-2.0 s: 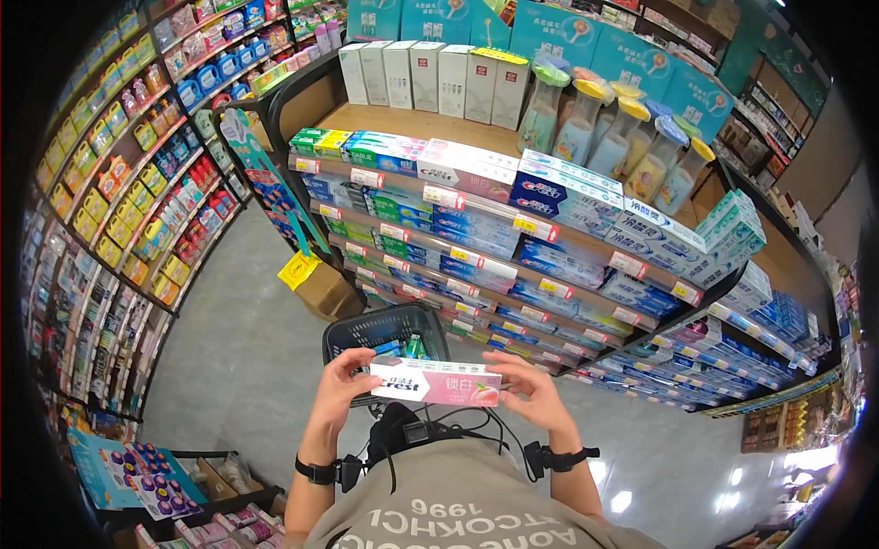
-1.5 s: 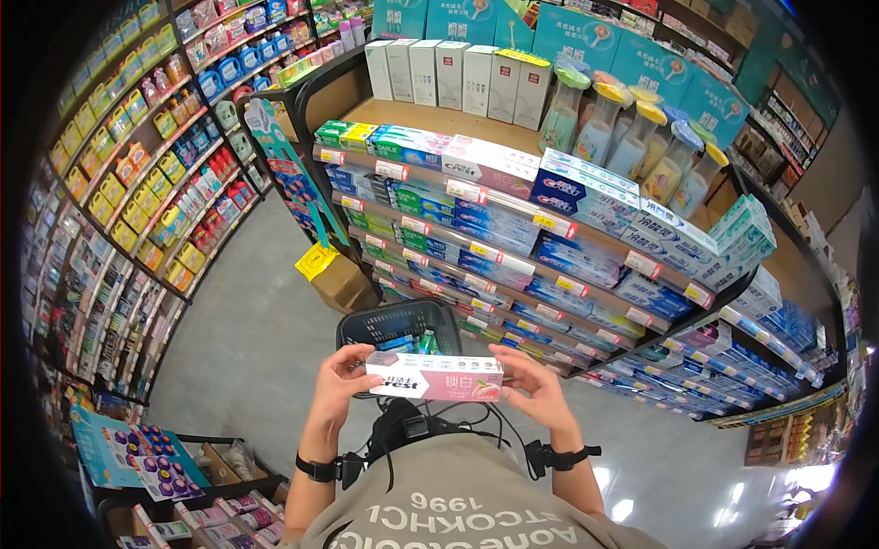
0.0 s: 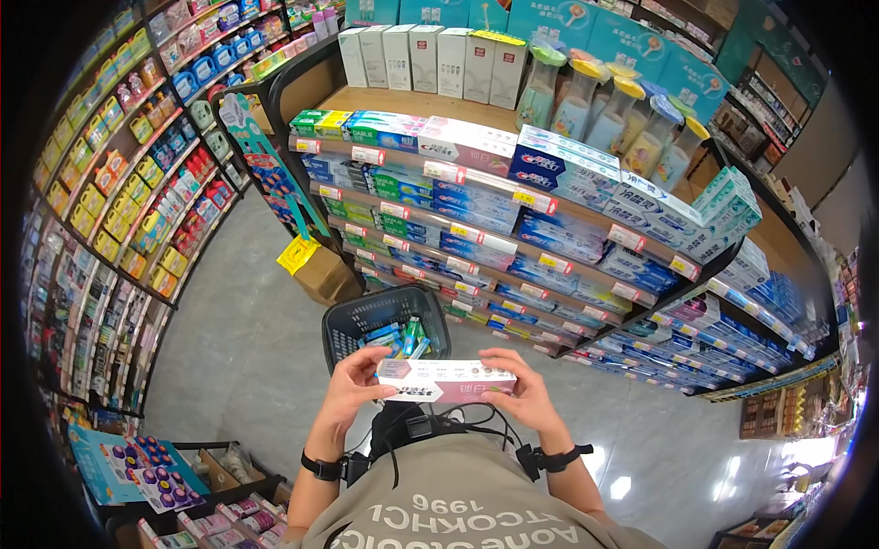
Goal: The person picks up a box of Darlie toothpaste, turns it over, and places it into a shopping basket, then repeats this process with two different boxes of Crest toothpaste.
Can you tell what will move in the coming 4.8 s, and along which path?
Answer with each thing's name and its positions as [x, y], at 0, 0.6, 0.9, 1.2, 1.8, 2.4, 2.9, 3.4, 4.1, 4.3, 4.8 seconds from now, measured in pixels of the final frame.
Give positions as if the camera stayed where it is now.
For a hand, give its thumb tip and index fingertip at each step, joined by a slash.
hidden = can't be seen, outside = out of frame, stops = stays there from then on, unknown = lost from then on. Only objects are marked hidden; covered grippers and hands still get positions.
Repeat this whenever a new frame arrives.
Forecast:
pink and white Crest toothpaste box: [445, 382] [454, 377] [453, 367] [443, 361] [370, 313] [317, 304] [291, 289] [285, 285] [307, 279] stops
left hand: [395, 393]/[389, 352] [402, 386]/[396, 347] [398, 378]/[396, 346] [389, 367]/[389, 339] [321, 308]/[333, 304] [276, 306]/[297, 277] [269, 302]/[276, 283] [254, 307]/[264, 284] [270, 281]/[283, 276] [272, 281]/[285, 277] [266, 287]/[280, 281]
right hand: [484, 397]/[482, 365] [492, 394]/[494, 371] [491, 379]/[494, 357] [479, 369]/[481, 341] [409, 318]/[417, 294] [369, 280]/[358, 299] [310, 307]/[329, 284] [309, 289]/[318, 272] [332, 283]/[343, 272] [335, 296]/[346, 276] [331, 297]/[341, 280]

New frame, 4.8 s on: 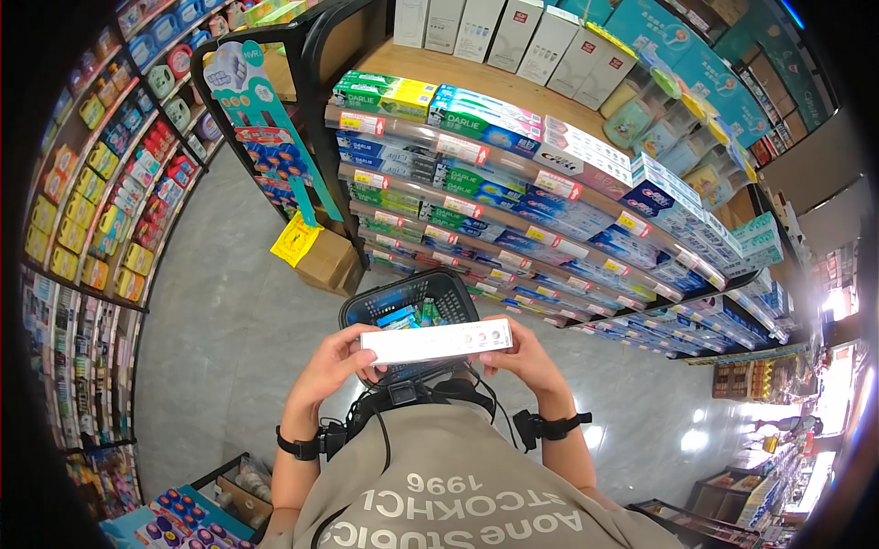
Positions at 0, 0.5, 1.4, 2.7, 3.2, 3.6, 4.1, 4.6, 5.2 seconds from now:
pink and white Crest toothpaste box: [435, 342] [442, 340] [445, 345] [439, 348] [439, 351] [440, 347] [462, 311] [457, 343] [439, 334]
left hand: [376, 354]/[384, 337] [387, 365]/[393, 336] [399, 366]/[402, 339] [396, 366]/[395, 340] [395, 372]/[395, 344] [395, 366]/[387, 329] [385, 364]/[378, 338] [388, 363]/[383, 345] [371, 381]/[362, 364]
right hand: [479, 356]/[478, 329] [484, 359]/[482, 329] [491, 361]/[488, 339] [482, 361]/[481, 346] [481, 368]/[479, 347] [481, 358]/[478, 340] [485, 317]/[487, 322] [464, 342]/[472, 347] [441, 336]/[448, 338]

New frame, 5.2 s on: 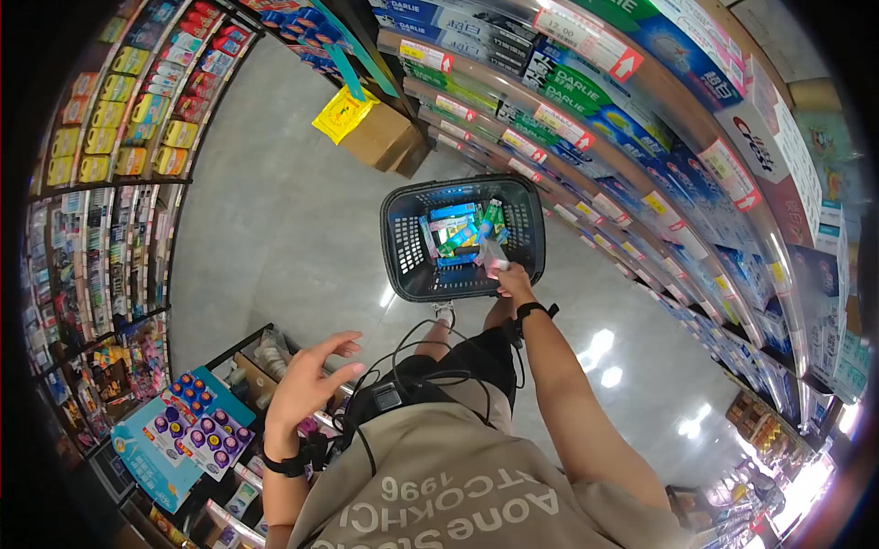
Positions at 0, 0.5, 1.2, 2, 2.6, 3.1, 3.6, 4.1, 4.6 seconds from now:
pink and white Crest toothpaste box: [493, 258] [462, 257] [462, 257] [462, 257] [462, 257] hidden hidden hidden hidden
blue and white Crest toothpaste box: [828, 254] [828, 254] [822, 248] [816, 242] [799, 291] [580, 370] [530, 379] [545, 372] [541, 371]
left hand: [359, 369]/[356, 338] [364, 376]/[370, 333] [440, 386]/[459, 341] [475, 415]/[484, 373] [482, 442]/[491, 399] [520, 479]/[540, 414] [471, 469]/[473, 432] [435, 474]/[457, 421] [435, 445]/[451, 415]
right hand: [491, 270]/[500, 272] [552, 286]/[550, 286] unknown

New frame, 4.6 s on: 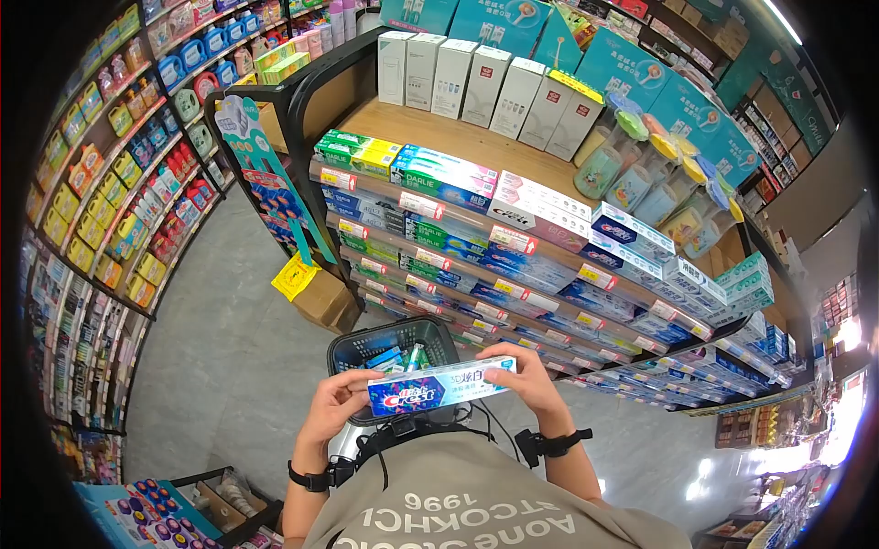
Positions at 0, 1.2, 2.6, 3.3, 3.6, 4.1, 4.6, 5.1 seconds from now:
blue and white Crest toothpaste box: [441, 386] [445, 391] [440, 384] [437, 374] [425, 376] [400, 382] [368, 392] [367, 388]
left hand: [373, 398]/[378, 375] [371, 403]/[380, 383] [368, 395]/[375, 370] [367, 392]/[373, 354] [354, 389]/[362, 353] [333, 392]/[343, 361] [304, 396]/[317, 368] [301, 387]/[317, 360]
right hand: [485, 375]/[480, 360] [491, 371]/[481, 361] [485, 366]/[477, 355] [491, 363]/[482, 343] [477, 397]/[476, 330] [439, 407]/[450, 342] [401, 417]/[416, 358] [400, 416]/[419, 360]

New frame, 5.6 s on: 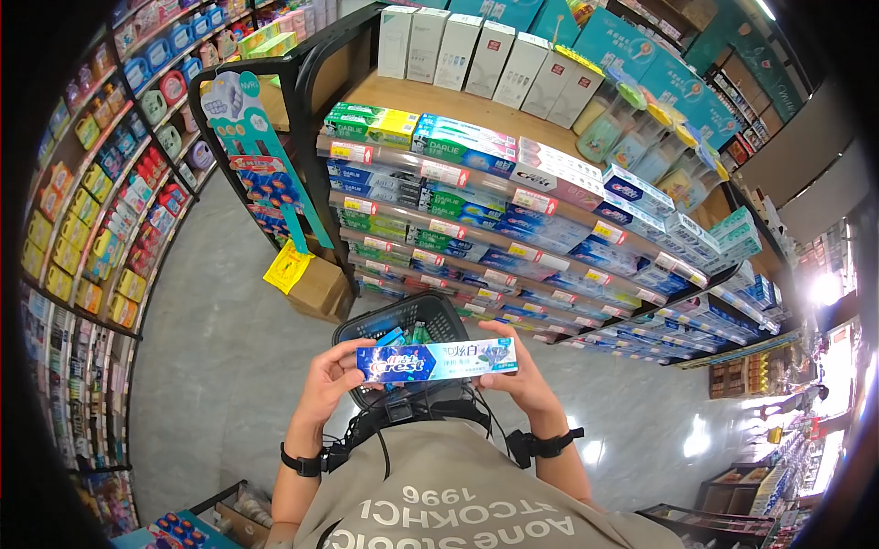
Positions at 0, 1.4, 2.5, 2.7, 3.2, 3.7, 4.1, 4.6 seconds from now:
blue and white Crest toothpaste box: [437, 360] [438, 373] [439, 374] [439, 375] [441, 377] [445, 380] [447, 383] [453, 385]
left hand: [363, 375]/[373, 342] [366, 390]/[375, 356] [368, 391]/[376, 357] [368, 392]/[376, 358] [372, 398]/[372, 354] [380, 412]/[371, 353] [381, 415]/[377, 367] [390, 414]/[384, 357]
right hand: [478, 380]/[483, 325] [480, 393]/[482, 339] [481, 394]/[484, 339] [481, 394]/[483, 340] [494, 388]/[492, 327] [487, 389]/[489, 335] [499, 394]/[491, 357] [514, 382]/[502, 364]

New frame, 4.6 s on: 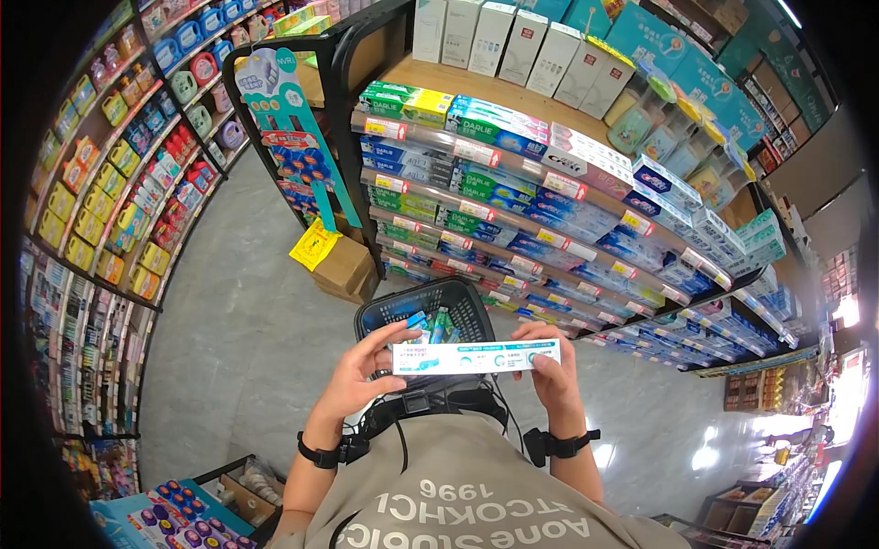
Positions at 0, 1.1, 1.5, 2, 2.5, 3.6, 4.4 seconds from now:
blue and white Crest toothpaste box: [475, 357] [470, 360] [469, 357] [471, 357] [468, 357] [470, 356] [445, 330]
left hand: [408, 382]/[407, 323] [395, 378]/[402, 337] [397, 384]/[389, 315] [398, 388]/[393, 323] [397, 387]/[392, 324] [399, 384]/[395, 326] [390, 356]/[392, 325]
right hand: [537, 358]/[526, 339] [539, 362]/[526, 310] [538, 364]/[526, 309] [561, 356]/[528, 308] [565, 352]/[526, 308] [563, 350]/[527, 308] [550, 345]/[562, 289]

